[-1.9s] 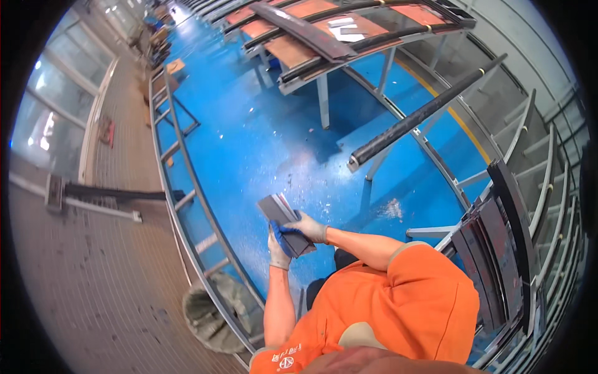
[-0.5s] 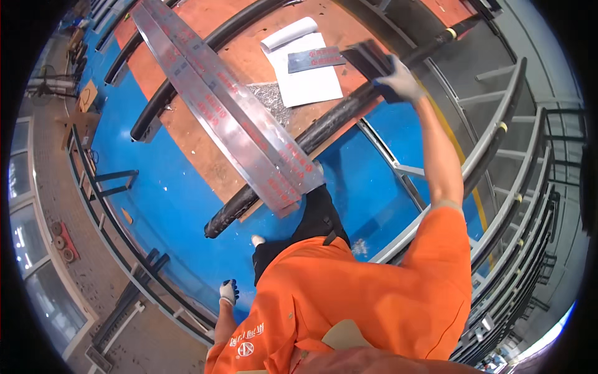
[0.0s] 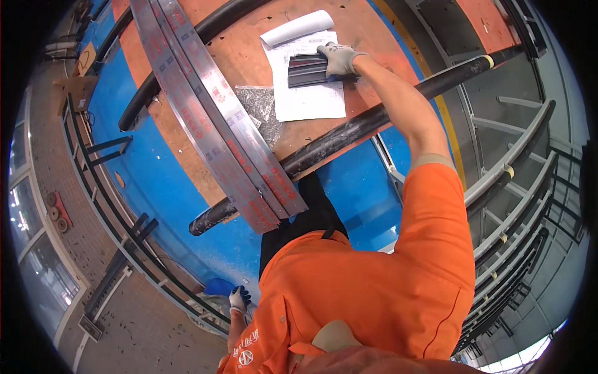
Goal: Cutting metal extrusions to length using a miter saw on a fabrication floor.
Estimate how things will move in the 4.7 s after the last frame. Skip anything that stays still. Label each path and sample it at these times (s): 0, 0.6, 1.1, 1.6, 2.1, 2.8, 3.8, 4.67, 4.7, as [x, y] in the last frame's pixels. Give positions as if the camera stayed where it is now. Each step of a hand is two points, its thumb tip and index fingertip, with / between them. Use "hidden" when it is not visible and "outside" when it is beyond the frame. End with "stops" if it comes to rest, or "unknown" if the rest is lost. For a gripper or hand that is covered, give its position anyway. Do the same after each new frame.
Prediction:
stack of short dark extrusions: [318, 69] [344, 57] [345, 62] [345, 59] [345, 59] hidden hidden hidden hidden
left hand: [239, 286]/[241, 286] [244, 283]/[246, 283] [242, 280]/[244, 280] [245, 274]/[248, 273] [251, 273]/[256, 275] [268, 299]/[272, 294] [308, 350]/[307, 347] [294, 349]/[293, 348] [295, 348]/[294, 348]
right hand: [329, 73]/[322, 54] [352, 62]/[341, 42] [358, 55]/[350, 34] [364, 178]/[366, 179] [364, 192]/[365, 195] [197, 215]/[199, 215] [285, 346]/[284, 345] stops

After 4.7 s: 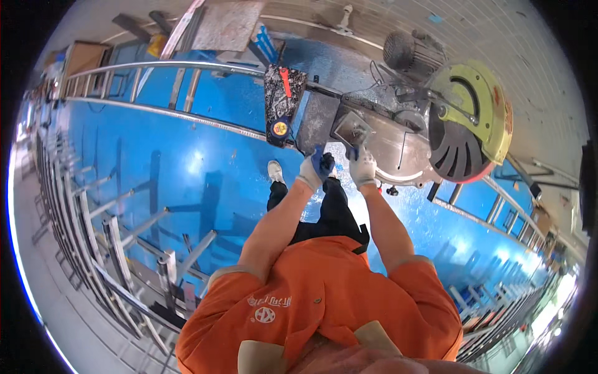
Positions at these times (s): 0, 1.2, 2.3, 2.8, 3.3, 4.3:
small square metal block: [353, 130] [231, 18] hidden hidden hidden hidden
dark gray rectangular plate: [318, 122] [211, 17] hidden hidden hidden hidden
blue and yellow tape measure: [279, 129] hidden [252, 170] [203, 163] [204, 133] hidden
black saw stop with red lever: [283, 103] [283, 103] [292, 102] [273, 89] [208, 78] [206, 92]
left hand: [328, 159]/[329, 155] [218, 39]/[221, 38] [252, 161]/[256, 160] [203, 156]/[206, 154] [203, 111]/[204, 110] [212, 105]/[220, 108]
right hand: [354, 153]/[359, 147] [239, 43]/[252, 38] [310, 71]/[296, 62] [276, 117]/[282, 123] [217, 96]/[228, 97] [190, 78]/[183, 72]

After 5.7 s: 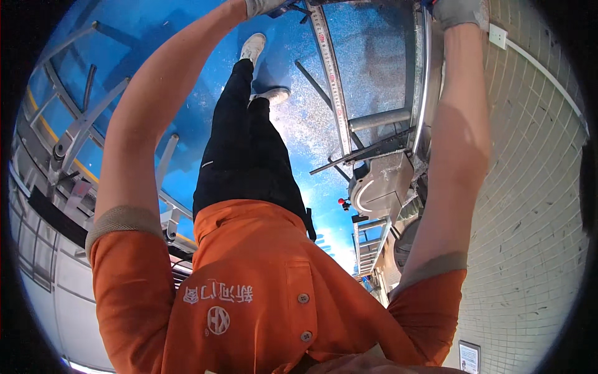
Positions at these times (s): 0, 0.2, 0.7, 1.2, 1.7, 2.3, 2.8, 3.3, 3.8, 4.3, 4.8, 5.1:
blue and yellow tape measure: hidden hidden hidden hidden hidden hidden [218, 50] [190, 104] [243, 37] outside outside outside
long thin black bar: [361, 152] [361, 152] [361, 152] [361, 152] [361, 152] [361, 152] [361, 152] [361, 152] [360, 138] [409, 112] [464, 15] [475, 47]
left hand: outside outside outside outside outside outside [225, 28]/[230, 26] [196, 81]/[196, 77] outside outside outside outside
right hand: outside outside outside [418, 19]/[418, 10] [388, 7]/outside [383, 38]/[381, 29] [391, 79]/[383, 75] [384, 91]/[374, 83] [323, 152]/[326, 157] [352, 145]/[353, 143] [420, 22]/[423, 29] [422, 56]/[421, 58]

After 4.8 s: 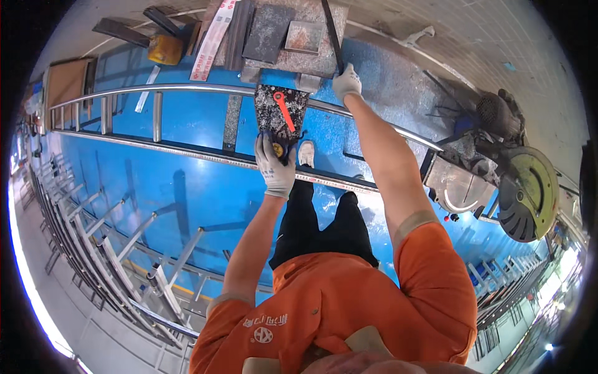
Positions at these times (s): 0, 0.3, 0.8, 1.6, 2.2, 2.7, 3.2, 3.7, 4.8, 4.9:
blue and yellow tape measure: [278, 149] [276, 146] [289, 158] [285, 172] [325, 227] [385, 293] [420, 320] [457, 309] [486, 317] [486, 317]
long thin black bar: [333, 33] [361, 49] [359, 182] [339, 164] [339, 164] [339, 164] hidden hidden hidden hidden
left hand: [292, 154]/[268, 136] [290, 150]/[270, 129] [286, 146]/[266, 124] [288, 150]/[271, 125] [312, 197]/[315, 171] [366, 253]/[386, 239] [397, 232]/[396, 220] [462, 228]/[460, 224] [492, 235]/[491, 232] [497, 239]/[496, 236]
right hand: [339, 75]/[348, 72] [364, 101]/[367, 98] [349, 225]/[350, 224] [332, 199]/[338, 195] [342, 223]/[337, 220] [379, 265]/[375, 260] [415, 302]/[414, 298] [450, 299]/[451, 295] [480, 295]/[480, 293] [478, 297]/[478, 296]

